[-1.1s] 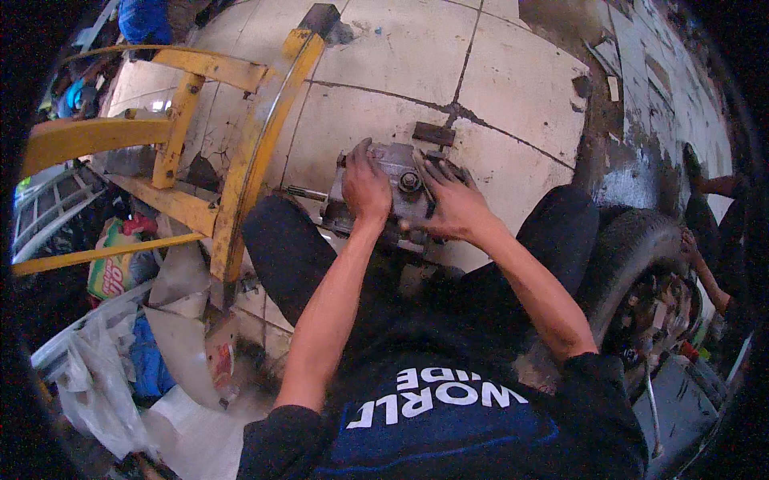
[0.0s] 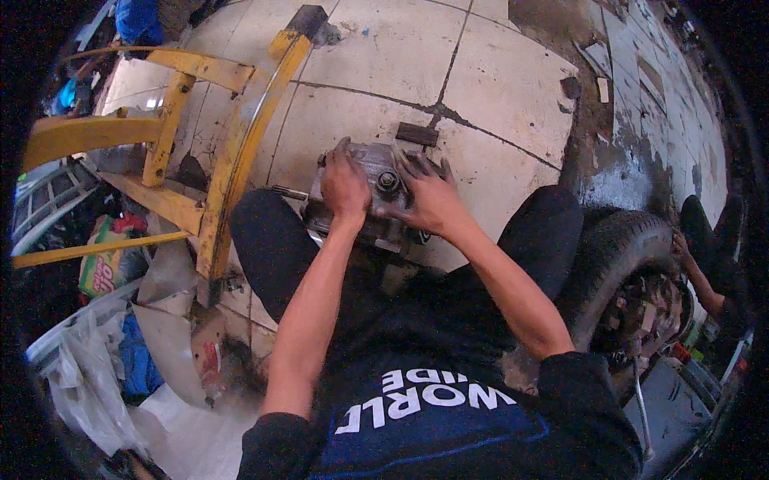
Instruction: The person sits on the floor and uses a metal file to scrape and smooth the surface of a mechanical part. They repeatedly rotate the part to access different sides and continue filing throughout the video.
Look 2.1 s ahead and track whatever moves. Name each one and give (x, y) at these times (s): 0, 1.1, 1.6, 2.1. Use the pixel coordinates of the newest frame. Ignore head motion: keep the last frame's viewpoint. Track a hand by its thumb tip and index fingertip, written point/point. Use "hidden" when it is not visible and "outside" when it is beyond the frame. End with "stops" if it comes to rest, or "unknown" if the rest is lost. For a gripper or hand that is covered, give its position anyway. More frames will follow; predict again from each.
flat gray-brown abrasive strip: (401, 166) (409, 172) (427, 149) (410, 130)
left hand: (350, 155)/(345, 139) (358, 148)/(342, 138) (417, 166)/(409, 153) (401, 148)/(399, 157)
right hand: (385, 209)/(398, 160) (411, 186)/(411, 169) (487, 143)/(461, 123) (495, 177)/(485, 114)

